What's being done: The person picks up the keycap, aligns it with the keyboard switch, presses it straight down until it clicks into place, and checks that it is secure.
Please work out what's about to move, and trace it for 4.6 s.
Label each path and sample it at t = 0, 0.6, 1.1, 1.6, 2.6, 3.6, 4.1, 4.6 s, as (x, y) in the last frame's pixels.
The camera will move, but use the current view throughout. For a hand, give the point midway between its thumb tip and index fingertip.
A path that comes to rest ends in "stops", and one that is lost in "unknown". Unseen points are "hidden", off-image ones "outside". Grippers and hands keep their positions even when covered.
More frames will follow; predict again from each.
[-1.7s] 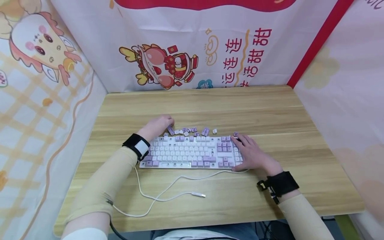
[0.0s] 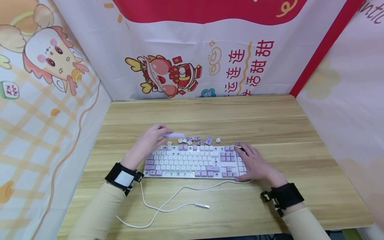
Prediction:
long purple spacebar keycap: (175, 135) (181, 156) (184, 169) (182, 172) stops
left hand: (168, 136) (174, 157) (177, 171) stops

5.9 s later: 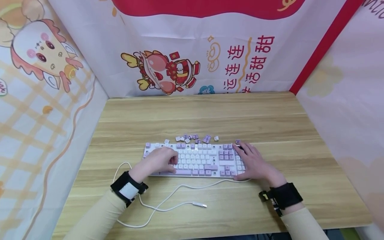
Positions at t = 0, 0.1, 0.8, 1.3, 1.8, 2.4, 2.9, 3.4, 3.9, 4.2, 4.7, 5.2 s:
small white keycap: (167, 141) (167, 141) hidden hidden hidden hidden (171, 132) (172, 133) (170, 133) (171, 134) (170, 135) (171, 143)
left hand: (173, 169) (173, 168) (171, 146) (168, 138) (167, 139) (166, 139) (171, 133) (170, 135) (170, 134) (169, 134) (169, 136) (170, 143)

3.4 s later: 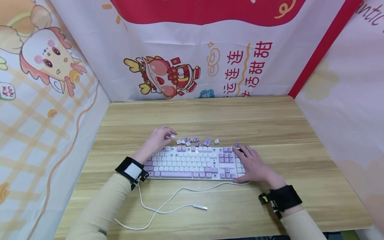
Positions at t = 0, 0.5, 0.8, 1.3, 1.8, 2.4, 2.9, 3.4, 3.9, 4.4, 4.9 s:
small white keycap: (173, 136) (172, 135) (173, 137) (171, 138) (172, 146) (173, 147) (174, 148) stops
left hand: (171, 137) (171, 136) (171, 137) (171, 138) (171, 145) (171, 146) (172, 148) (171, 149) stops

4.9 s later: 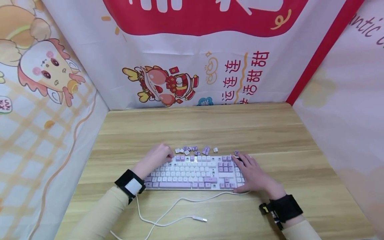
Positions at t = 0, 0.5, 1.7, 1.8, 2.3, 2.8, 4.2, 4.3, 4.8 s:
left hand: (170, 160) (171, 158) (175, 149) (175, 149) (176, 150) (177, 150) (174, 146) stops

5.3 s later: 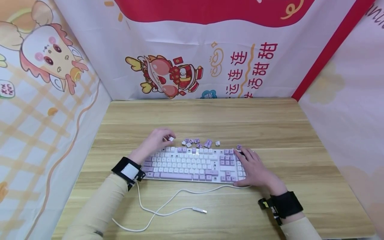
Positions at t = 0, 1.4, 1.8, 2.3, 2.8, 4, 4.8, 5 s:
small white keycap: (172, 139) (173, 149) (175, 153) (176, 154) stops
left hand: (172, 141) (171, 149) (173, 153) (174, 154) (175, 154) (175, 156) stops

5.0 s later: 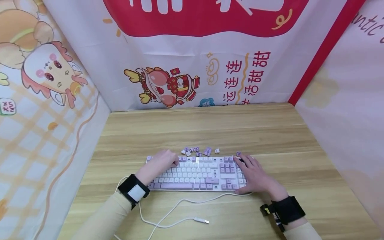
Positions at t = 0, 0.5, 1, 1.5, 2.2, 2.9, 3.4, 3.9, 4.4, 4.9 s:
small white keycap: (184, 152) (184, 152) (184, 152) (184, 152) (183, 150) (183, 150) (181, 149) (180, 148) (180, 148) (172, 147)
left hand: (173, 166) (175, 165) (176, 163) (178, 154) (181, 151) (183, 151) (180, 150) (179, 149) (179, 149) (171, 148)

